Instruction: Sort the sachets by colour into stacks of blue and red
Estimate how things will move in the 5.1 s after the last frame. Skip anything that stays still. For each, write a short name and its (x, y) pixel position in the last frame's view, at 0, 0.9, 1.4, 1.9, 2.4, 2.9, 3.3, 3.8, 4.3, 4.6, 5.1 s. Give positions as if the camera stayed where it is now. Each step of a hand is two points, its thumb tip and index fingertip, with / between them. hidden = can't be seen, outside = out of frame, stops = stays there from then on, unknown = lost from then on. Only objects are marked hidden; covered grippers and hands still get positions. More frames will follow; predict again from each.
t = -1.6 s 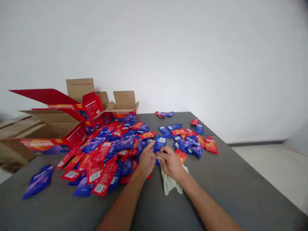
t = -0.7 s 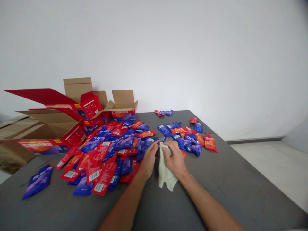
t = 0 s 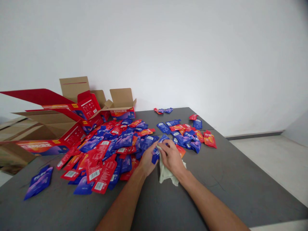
pale green cloth: (167, 174) (181, 176) (180, 177) (171, 174) (167, 174) (167, 171) (166, 166) (163, 171) (167, 167) (164, 177) (169, 172)
blue sachet: (158, 150) (147, 140) (142, 144) (142, 144) (142, 144) (142, 144) (142, 144) (142, 144) (142, 144) (142, 144) hidden
red sachet: (181, 151) (169, 160) (169, 156) (162, 148) (160, 144) (158, 143) (154, 142) (154, 144) (159, 152) (157, 143) (143, 137)
left hand: (157, 142)/(162, 141) (152, 146)/(151, 138) (167, 157)/(171, 154) (161, 150)/(159, 141) (161, 151)/(162, 141) (160, 152)/(160, 138) (155, 149)/(149, 136) (151, 142)/(154, 141) (160, 146)/(164, 141) (156, 144)/(158, 138) (150, 145)/(148, 136)
right hand: (162, 149)/(157, 144) (174, 148)/(175, 151) (173, 149)/(173, 150) (164, 147)/(162, 145) (162, 149)/(158, 145) (163, 149)/(157, 145) (165, 146)/(162, 142) (159, 150)/(155, 146) (166, 145)/(162, 140) (158, 152)/(152, 149) (165, 147)/(162, 146)

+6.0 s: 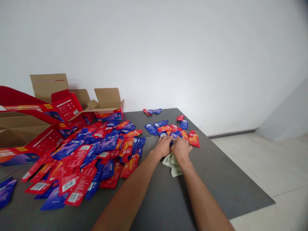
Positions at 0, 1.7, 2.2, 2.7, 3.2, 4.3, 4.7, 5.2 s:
pale green cloth: (173, 164) (155, 169) (152, 180) (150, 173) (147, 177) (152, 179) stops
blue sachet: (172, 141) hidden (139, 143) (140, 146) (142, 146) (136, 144) (127, 143) (124, 142)
right hand: (176, 145)/(175, 140) (153, 145)/(150, 142) (143, 156)/(136, 157) (150, 147)/(149, 144) (143, 152)/(140, 149) (145, 153)/(141, 152) (144, 154)/(141, 153) (147, 155)/(146, 150)

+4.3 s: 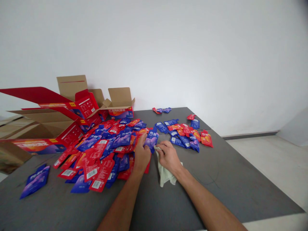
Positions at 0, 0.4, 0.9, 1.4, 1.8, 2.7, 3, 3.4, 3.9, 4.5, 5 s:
pale green cloth: (166, 174) (165, 174) (164, 173) (174, 166) (174, 172) (166, 172) (167, 163) (163, 172) (162, 167) (162, 171) (166, 167)
blue sachet: (152, 140) (142, 139) (138, 138) (138, 142) stops
blue sachet: (177, 141) (177, 141) (177, 141) (175, 141) (167, 146) (159, 139) (159, 149) (158, 138) (155, 140) (157, 139) (159, 148)
left hand: (149, 147)/(148, 133) (139, 144)/(143, 137) (143, 144)/(138, 142) (160, 151)/(162, 143) (161, 157)/(164, 143) (158, 151)/(158, 141) (161, 155)/(163, 144) (156, 151)/(155, 139) (155, 148)/(153, 136) (157, 144)/(156, 136) (160, 147)/(162, 140)
right hand: (159, 149)/(154, 148) (157, 150)/(154, 149) (160, 151)/(159, 147) (173, 147)/(172, 144) (167, 151)/(163, 147) (157, 150)/(154, 148) (168, 141)/(165, 137) (160, 149)/(153, 145) (162, 146)/(159, 142) (160, 147)/(155, 143) (166, 143)/(162, 139)

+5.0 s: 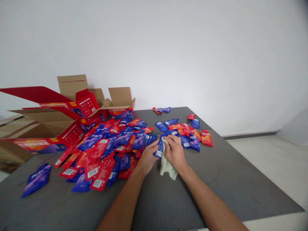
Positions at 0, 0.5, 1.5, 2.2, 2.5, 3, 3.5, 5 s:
pale green cloth: (167, 166) (166, 176) (168, 173) (173, 180) (174, 177) (174, 177) (174, 177) (171, 163)
blue sachet: (160, 147) (159, 138) (148, 140) (140, 136) (137, 141) stops
bunch of red and blue sachets: (189, 135) (189, 135) (189, 135) (189, 135) (189, 135) (189, 133) (187, 136) (187, 148)
left hand: (160, 146)/(162, 139) (156, 141)/(157, 137) (151, 142)/(147, 132) (146, 143)/(145, 137) (164, 145)/(164, 137) (187, 143)/(181, 126) (187, 147)/(181, 134) (152, 144)/(151, 139)
right hand: (167, 142)/(162, 138) (158, 151)/(152, 148) (162, 148)/(157, 145) (162, 151)/(164, 152) (178, 139)/(176, 141) (195, 130)/(197, 127) (192, 135)/(190, 133) (167, 148)/(163, 143)

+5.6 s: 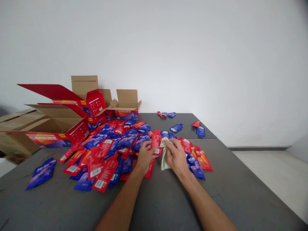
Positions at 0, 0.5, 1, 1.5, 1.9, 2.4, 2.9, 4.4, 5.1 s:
pale green cloth: (165, 157) (162, 166) (164, 166) (168, 160) (163, 172) (162, 165) (165, 163) (171, 166) (173, 162)
red sachet: (156, 144) (159, 143) (159, 151) (163, 150) (158, 142) (159, 143) (159, 153) (139, 143) (139, 143)
left hand: (157, 150)/(154, 143) (158, 156)/(158, 139) (159, 158)/(161, 142) (160, 159)/(163, 144) (156, 155)/(157, 141) (160, 152)/(159, 141) (160, 148)/(163, 144) (163, 142)/(165, 140) (171, 139)/(169, 136)
right hand: (168, 148)/(163, 141) (161, 152)/(157, 148) (166, 151)/(160, 145) (172, 146)/(168, 140) (162, 154)/(157, 148) (165, 151)/(162, 145) (169, 148)/(165, 141) (174, 148)/(172, 144) (177, 145)/(178, 140)

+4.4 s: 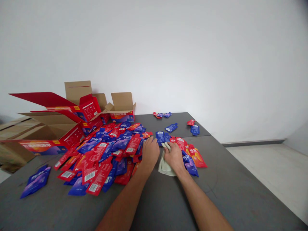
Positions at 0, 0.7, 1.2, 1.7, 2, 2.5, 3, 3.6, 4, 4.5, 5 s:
pale green cloth: (166, 165) (167, 161) (163, 162) (162, 161) (158, 170) (159, 162) (158, 171) (154, 166) (160, 161) (158, 179) (165, 171)
blue sachet: (160, 137) (166, 136) (157, 144) (156, 153) (153, 148) (154, 152) (154, 146) (150, 154) (154, 153) (150, 141) (130, 139)
left hand: (156, 142)/(158, 140) (165, 139)/(164, 136) (159, 149)/(158, 137) (156, 162)/(158, 143) (152, 160)/(154, 139) (154, 159)/(159, 143) (153, 156)/(154, 140) (152, 146)/(155, 143) (154, 146)/(158, 143) (150, 143)/(149, 136) (136, 143)/(134, 137)
right hand: (167, 147)/(166, 143) (170, 144)/(171, 139) (164, 146)/(162, 140) (164, 146)/(161, 140) (157, 152)/(151, 147) (162, 148)/(158, 142) (157, 151)/(152, 147) (156, 151)/(152, 145) (163, 146)/(160, 139) (154, 158)/(146, 153) (164, 151)/(160, 148)

